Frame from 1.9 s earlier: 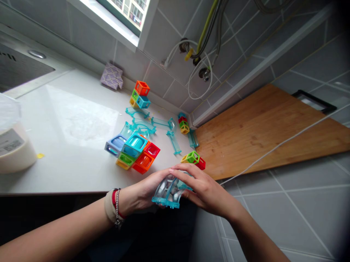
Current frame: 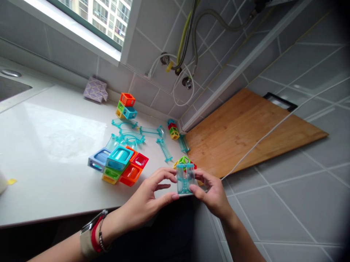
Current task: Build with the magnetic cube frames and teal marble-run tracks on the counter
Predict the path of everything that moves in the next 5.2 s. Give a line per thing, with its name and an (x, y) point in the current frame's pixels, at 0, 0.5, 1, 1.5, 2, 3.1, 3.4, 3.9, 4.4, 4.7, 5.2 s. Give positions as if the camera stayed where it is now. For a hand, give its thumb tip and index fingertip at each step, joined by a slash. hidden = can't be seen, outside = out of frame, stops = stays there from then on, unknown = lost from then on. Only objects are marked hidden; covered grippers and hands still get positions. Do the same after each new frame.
curved teal track tube: (185, 179) (183, 144) (176, 149) stops
clear teal track tube: (131, 137) (131, 137) (131, 137) (131, 137) (131, 137) (125, 134) (126, 134) (143, 129) (186, 218) outside outside
left hand: (176, 193)/(176, 185) (168, 199)/(166, 202) (167, 203)/(165, 203) (166, 204)/(164, 205) (166, 207)/(163, 206) (166, 209)/(162, 206) (166, 209)/(162, 206) (167, 207)/(166, 202) (177, 211)/(176, 214) outside outside
right hand: (190, 186)/(189, 176) (180, 140)/(185, 144) (172, 141)/(178, 142) (156, 139)/(157, 136) (161, 135)/(165, 135) (127, 143)/(134, 144) (132, 142)/(136, 144) (147, 135)/(151, 138) (190, 209)/(191, 210) outside unknown

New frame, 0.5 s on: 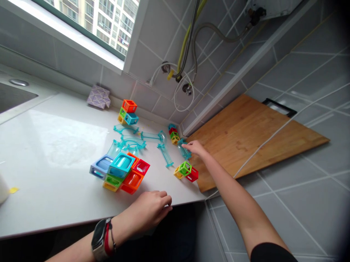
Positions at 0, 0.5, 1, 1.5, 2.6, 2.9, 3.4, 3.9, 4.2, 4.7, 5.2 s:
curved teal track tube: (184, 149) (178, 154) stops
clear teal track tube: (133, 144) (133, 144) (133, 144) (133, 144) (127, 139) (127, 139) (145, 135) (190, 228) outside outside hidden
left hand: (170, 207)/(168, 210) (169, 211)/(167, 211) (168, 212)/(166, 213) (168, 215)/(164, 214) (168, 217)/(164, 214) (167, 217)/(163, 214) (169, 215)/(168, 210) (179, 220)/(178, 223) outside unknown
right hand: (182, 145)/(186, 149) (174, 146)/(179, 147) (157, 144)/(159, 141) (162, 140)/(166, 140) (129, 149)/(136, 150) (134, 148)/(138, 150) (149, 140)/(152, 143) (192, 217)/(194, 218) outside unknown

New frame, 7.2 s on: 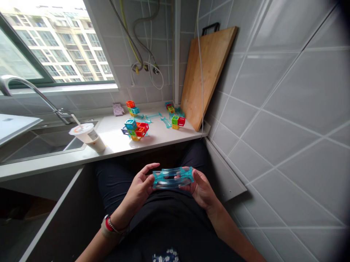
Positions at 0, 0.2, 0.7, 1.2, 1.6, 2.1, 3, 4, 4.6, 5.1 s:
clear teal track tube: (173, 178) (171, 177) (167, 165) (169, 157) (166, 125) (183, 114) (178, 114) hidden (182, 121) (182, 121)
red cube frame: (181, 122) (181, 122) (181, 122) (181, 122) (181, 122) (181, 122) (181, 122) (181, 122) (180, 122) (167, 123)
green cube frame: (175, 120) (175, 120) (175, 120) (175, 120) (175, 120) (175, 120) (175, 120) (175, 120) (174, 121) (161, 126)
yellow cube frame: (175, 127) (175, 127) (175, 127) (175, 127) (175, 127) (175, 127) (175, 127) (175, 127) (175, 127) (167, 136)
left hand: (155, 175)/(159, 165) (153, 174)/(158, 166) (152, 162)/(156, 161) (155, 152)/(158, 153) (151, 141)/(158, 144) (159, 125)/(163, 131) (160, 133)/(161, 135) (159, 134)/(160, 137) (159, 133)/(161, 136) (161, 132)/(157, 121)
right hand: (193, 170)/(183, 170) (192, 170)/(182, 170) (184, 162)/(177, 153) (172, 160)/(163, 150) (165, 125)/(160, 119) (179, 115)/(181, 108) (179, 118)/(183, 118) (173, 119)/(173, 115) (173, 123)/(174, 117) (164, 129)/(160, 123)

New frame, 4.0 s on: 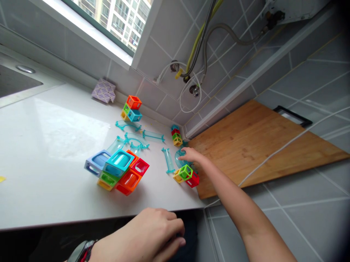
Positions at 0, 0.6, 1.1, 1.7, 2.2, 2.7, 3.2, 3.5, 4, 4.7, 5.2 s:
red cube frame: (192, 180) (193, 179) (186, 189) (184, 190) (185, 161) (162, 148) (155, 153) stops
green cube frame: (185, 173) (185, 172) (175, 188) (165, 191) (164, 191) (164, 194) (161, 189) (164, 195) (178, 186) (180, 186) (187, 191)
yellow cube frame: (179, 176) (179, 176) (164, 192) (159, 213) (159, 211) (158, 216) (158, 211) (155, 207) (151, 201) (154, 183) (154, 186)
left hand: (182, 243)/(180, 247) (179, 234)/(179, 239) (174, 209)/(173, 177) (177, 199)/(172, 187) (176, 198)/(170, 186) (174, 204)/(169, 190) (171, 197)/(166, 181) (172, 210)/(168, 185) (168, 198)/(166, 191) (167, 187)/(169, 179) (150, 226)/(149, 224)
right hand: (178, 159)/(180, 151) (186, 179)/(186, 164) (179, 201)/(175, 180) (186, 188)/(180, 180) (187, 162)/(184, 154) (159, 150)/(162, 140) (164, 168)/(162, 161) (165, 208)/(166, 182) (188, 183)/(175, 184) (185, 189)/(182, 179) (185, 191)/(192, 179)

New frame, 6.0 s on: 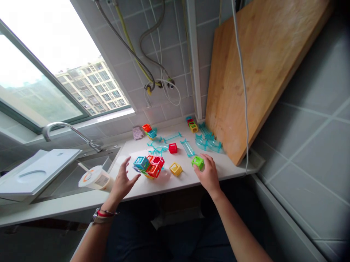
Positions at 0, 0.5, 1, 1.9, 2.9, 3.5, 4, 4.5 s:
large multicolored cube cluster: (148, 167) (149, 165) (151, 161) (151, 160) (137, 150) (147, 160) (143, 167) (123, 146)
pale blue cube frame: hidden (137, 173) (140, 174) hidden (143, 181) stops
red cube frame with round hole: (157, 162) (158, 158) (161, 158) (161, 158) (134, 142) (159, 158) (152, 166) (153, 145)
left hand: (141, 174)/(131, 158) (144, 170)/(140, 164) (145, 168)/(144, 170) (151, 165)/(145, 158) (132, 152)/(141, 150) (147, 166)/(142, 155) (148, 173)/(142, 158) (130, 148)/(122, 145)
right hand: (197, 165)/(200, 155) (197, 167)/(198, 156) (196, 167)/(197, 158) (197, 167)/(197, 158) (196, 167)/(198, 156) (160, 164)/(159, 151) (154, 177)/(148, 160) (162, 154)/(157, 141)

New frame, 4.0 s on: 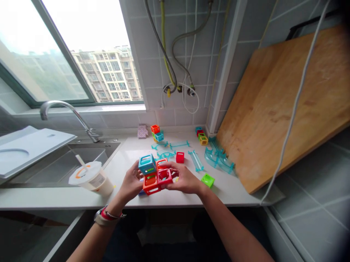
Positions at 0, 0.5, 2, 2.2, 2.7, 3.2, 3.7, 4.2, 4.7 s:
green cube frame: (207, 181) (207, 181) (212, 182) (208, 169) (180, 168) (183, 156) (182, 163) (176, 165) (176, 166)
large multicolored cube cluster: (152, 174) (133, 145) (139, 162) (145, 165) (152, 171) (155, 172) stops
red cube frame with round hole: (165, 177) (169, 152) (150, 160) hidden hidden hidden hidden hidden hidden
left hand: (156, 183)/(151, 162) (142, 149)/(133, 143) (135, 161)/(145, 156) (143, 166)/(152, 156) (152, 170)/(159, 159) (154, 171)/(160, 161) (153, 170)/(160, 157) (158, 175)/(161, 157) (158, 174)/(162, 156)
right hand: (164, 190)/(159, 167) (173, 163)/(170, 147) (207, 182)/(211, 173) (207, 169)/(209, 162) (176, 171)/(180, 158) (174, 165)/(178, 153) (170, 170)/(183, 147) (163, 168)/(175, 159) (164, 165)/(173, 159)

